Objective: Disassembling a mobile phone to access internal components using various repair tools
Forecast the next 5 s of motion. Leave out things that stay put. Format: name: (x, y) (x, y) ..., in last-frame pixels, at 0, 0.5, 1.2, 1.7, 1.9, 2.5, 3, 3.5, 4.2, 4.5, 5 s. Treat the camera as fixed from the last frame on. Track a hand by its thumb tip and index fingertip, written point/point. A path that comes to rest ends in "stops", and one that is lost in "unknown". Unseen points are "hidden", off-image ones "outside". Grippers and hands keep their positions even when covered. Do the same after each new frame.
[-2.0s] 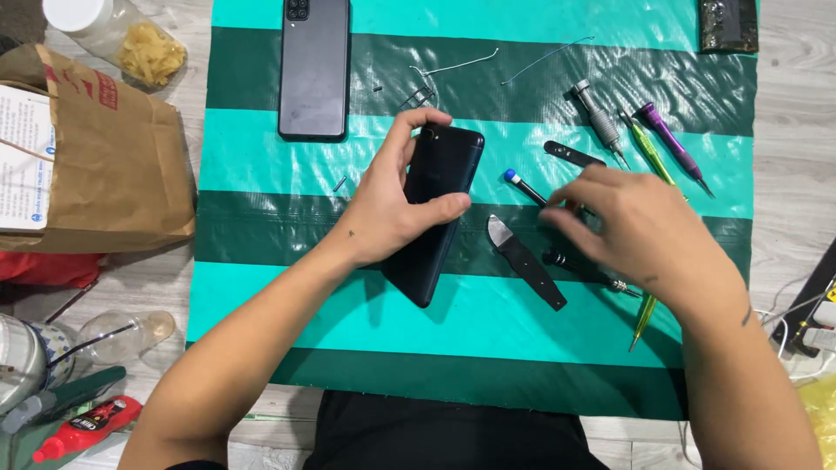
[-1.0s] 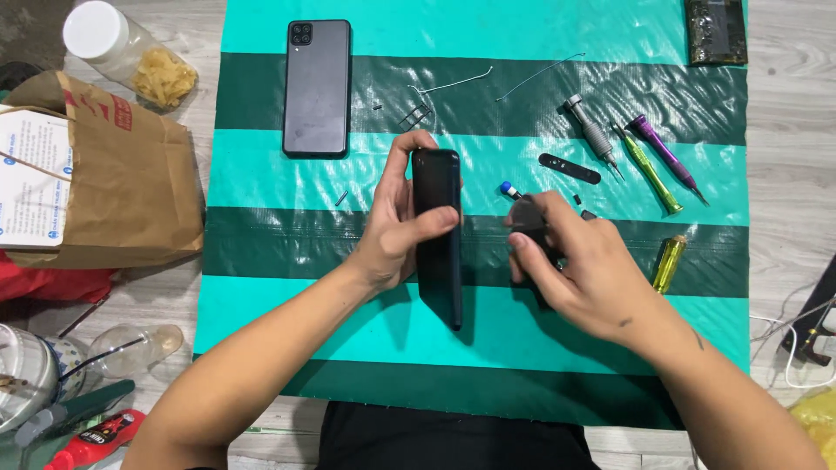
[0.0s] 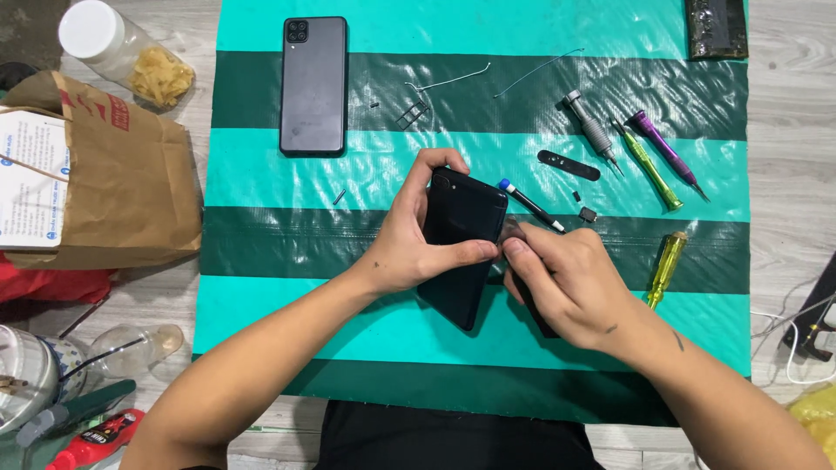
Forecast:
dark blue smartphone: (461, 245) (461, 245) (460, 250) (441, 238) (436, 238) (446, 260) (423, 186) (453, 232) (430, 226) (417, 225) (425, 228)
black-handled pry knife: (528, 281) (532, 288) (530, 302) (494, 302) (482, 302) (480, 322) (509, 279) (539, 234) (511, 275) (494, 299) (472, 322)
left hand: (493, 252)/(465, 172) (494, 255)/(467, 175) (498, 238)/(464, 183) (481, 211)/(447, 159) (476, 211)/(444, 160) (483, 224)/(465, 180) (400, 134)/(385, 116) (423, 164)/(458, 114) (401, 146)/(452, 128) (405, 152)/(434, 132) (418, 157)/(437, 134)
right hand: (516, 239)/(518, 283) (511, 241)/(521, 295) (505, 251)/(508, 297) (465, 283)/(478, 319) (454, 301)/(468, 339) (459, 327)/(478, 370) (475, 318)/(475, 349) (522, 227)/(515, 248) (484, 268)/(481, 277) (465, 297)/(448, 293) (453, 330)/(433, 328)

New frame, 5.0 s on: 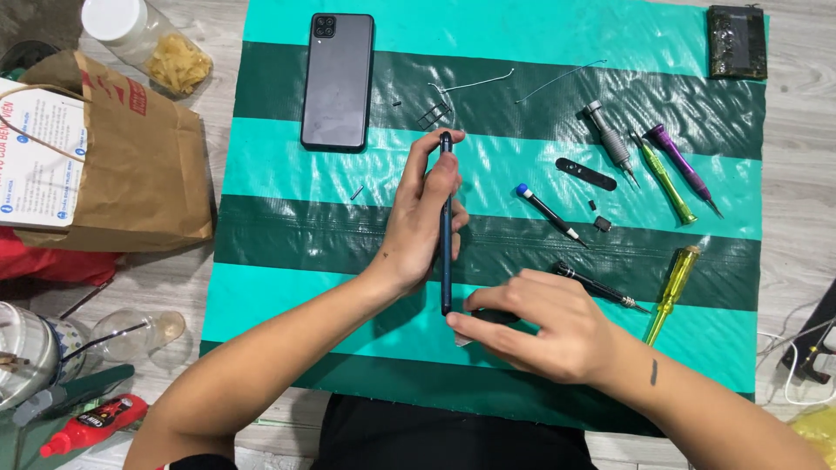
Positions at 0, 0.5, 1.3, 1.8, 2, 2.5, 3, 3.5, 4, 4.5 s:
dark blue smartphone: (447, 225) (451, 226) (445, 219) (452, 209) (464, 217) (468, 223) (478, 243) (478, 242) (471, 216) (460, 203)
black-handled pry knife: (494, 319) (518, 345) (524, 338) (548, 253) (561, 265) (570, 260) (578, 273) (576, 268) (551, 243) (537, 245)
left hand: (447, 154)/(463, 134) (451, 165)/(455, 136) (437, 164)/(428, 131) (460, 177)/(427, 133) (480, 203)/(428, 162) (501, 234)/(441, 192) (516, 258)/(455, 229) (518, 255)/(458, 230) (482, 199)/(447, 190) (454, 175)/(431, 171)
right hand: (474, 326)/(453, 323) (467, 336)/(464, 325) (469, 312)/(485, 316) (537, 258)/(548, 250) (521, 248)/(525, 256) (526, 238)/(532, 239) (544, 249)/(549, 241) (539, 244)/(544, 233) (516, 222)/(509, 224) (509, 229)/(503, 229)

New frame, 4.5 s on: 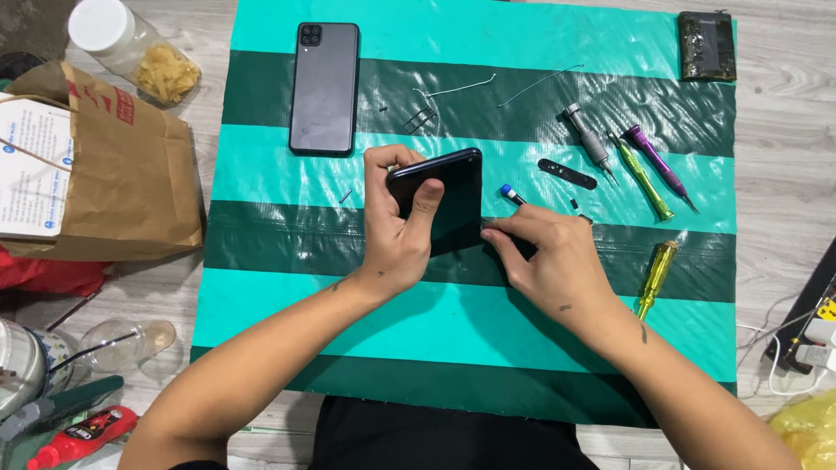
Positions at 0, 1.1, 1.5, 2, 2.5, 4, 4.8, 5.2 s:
dark blue smartphone: (441, 201) (437, 210) (451, 216) (481, 261) (478, 270) (467, 274) (463, 265) (471, 272)
black-handled pry knife: (520, 242) (537, 271) (544, 251) (550, 274) (522, 277) (492, 285) (473, 280) (488, 287)
left hand: (434, 174)/(413, 171) (409, 155)/(418, 152) (439, 215)/(422, 197) (485, 286)/(475, 252) (495, 292)/(488, 253) (482, 289)/(508, 241) (484, 280)/(502, 233) (485, 294)/(516, 240)
right hand: (493, 227)/(486, 228) (495, 264)/(492, 273) (524, 236)/(503, 222) (547, 280)/(541, 255) (525, 276)/(525, 257) (503, 294)/(498, 274) (496, 295)/(474, 266) (513, 289)/(494, 283)

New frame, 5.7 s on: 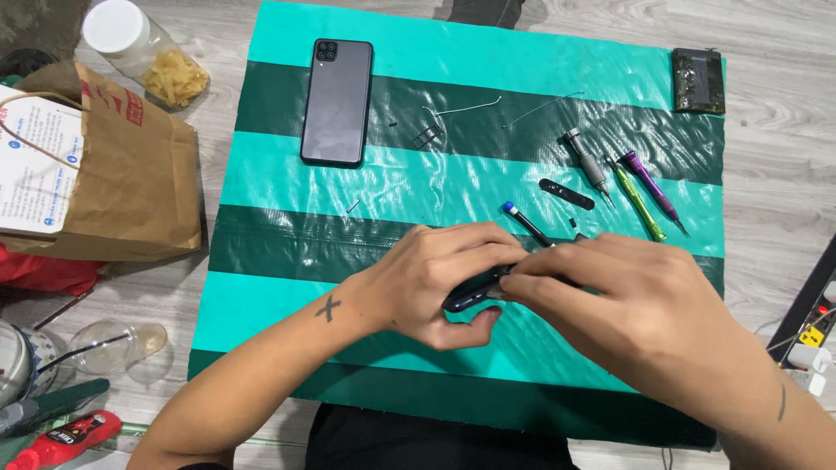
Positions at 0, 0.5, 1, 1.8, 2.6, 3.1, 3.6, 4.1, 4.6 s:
dark blue smartphone: (479, 287) (488, 286) (485, 290) (494, 297) (491, 293) (496, 300) (492, 303) (498, 310) (497, 283)
black-handled pry knife: (507, 292) (551, 290) (528, 297) (534, 299) (501, 318) (520, 326) (549, 304) (547, 311) (563, 287)
left hand: (490, 308)/(525, 264) (493, 307)/(534, 251) (493, 314)/(530, 263) (501, 333)/(530, 269) (507, 319)/(528, 272) (514, 321)/(529, 276) (490, 318)/(534, 282) (491, 327)/(538, 284) (475, 315)/(543, 264)
right hand: (525, 290)/(507, 284) (548, 297)/(533, 279) (553, 335)/(526, 294) (547, 293)/(563, 298) (524, 359)/(495, 318) (530, 343)/(507, 321) (552, 302)/(537, 300) (552, 319)/(541, 302) (560, 300)/(558, 285)

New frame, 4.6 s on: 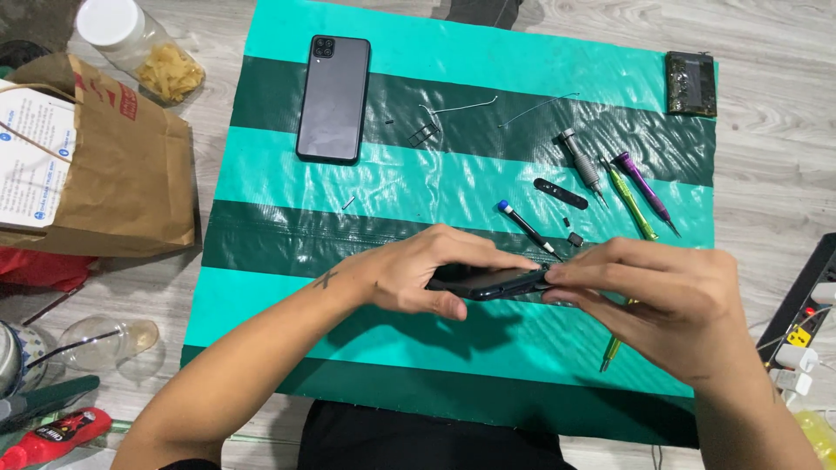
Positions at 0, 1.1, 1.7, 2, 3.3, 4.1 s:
dark blue smartphone: (489, 282) (499, 261) (470, 264) (464, 258) (459, 242) (452, 231)
black-handled pry knife: (554, 286) (565, 271) (546, 303) (541, 305) (555, 278) (536, 285)
left hand: (467, 313)/(534, 264) (480, 283)/(524, 250) (489, 311)/(457, 230) (486, 305)/(451, 224) (488, 270)/(447, 206) (493, 243)/(453, 188)
right hand: (550, 299)/(549, 284) (577, 272)/(572, 267) (510, 286)/(512, 281) (502, 280)/(503, 276) (511, 257)/(500, 248) (499, 275)/(488, 277)

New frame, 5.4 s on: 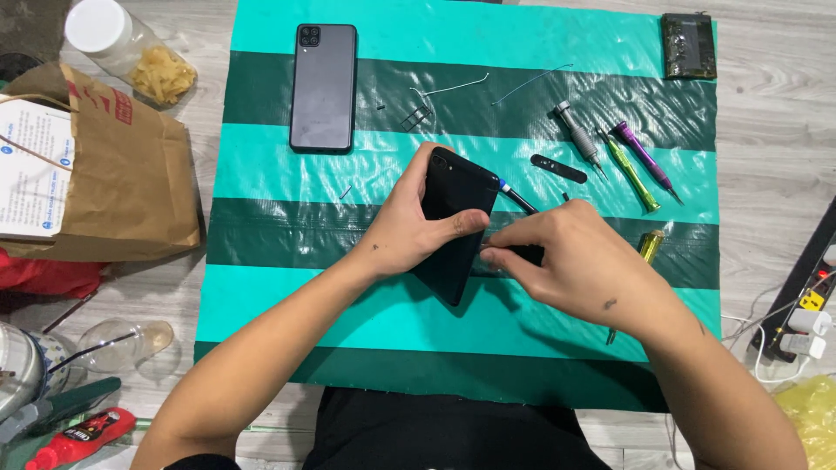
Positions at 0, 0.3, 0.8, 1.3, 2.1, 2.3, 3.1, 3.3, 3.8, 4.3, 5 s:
dark blue smartphone: (455, 225) (458, 221) (460, 240) (460, 252) (458, 234) (457, 233) (440, 200) (446, 215) (447, 240) (453, 236) (459, 234)
black-handled pry knife: (525, 253) (524, 255) (525, 264) (521, 278) (518, 268) (515, 266) (546, 243) (555, 256) (544, 282) (526, 272) (505, 270)
left hand: (488, 216)/(457, 177) (491, 217)/(459, 162) (489, 229)/(475, 187) (488, 242)/(494, 197) (489, 231)/(480, 175) (488, 226)/(475, 171) (473, 212)/(433, 146) (478, 256)/(438, 185) (484, 284)/(434, 222) (480, 282)/(456, 213) (482, 283)/(469, 210)
right hand: (487, 257)/(486, 261) (482, 253)/(486, 280) (483, 269)/(493, 300) (475, 285)/(479, 316) (474, 267)/(488, 301) (471, 264)/(488, 301) (516, 234)/(486, 238) (511, 237)/(506, 230) (505, 266)/(501, 258) (508, 270)/(499, 266) (503, 260)/(514, 295)

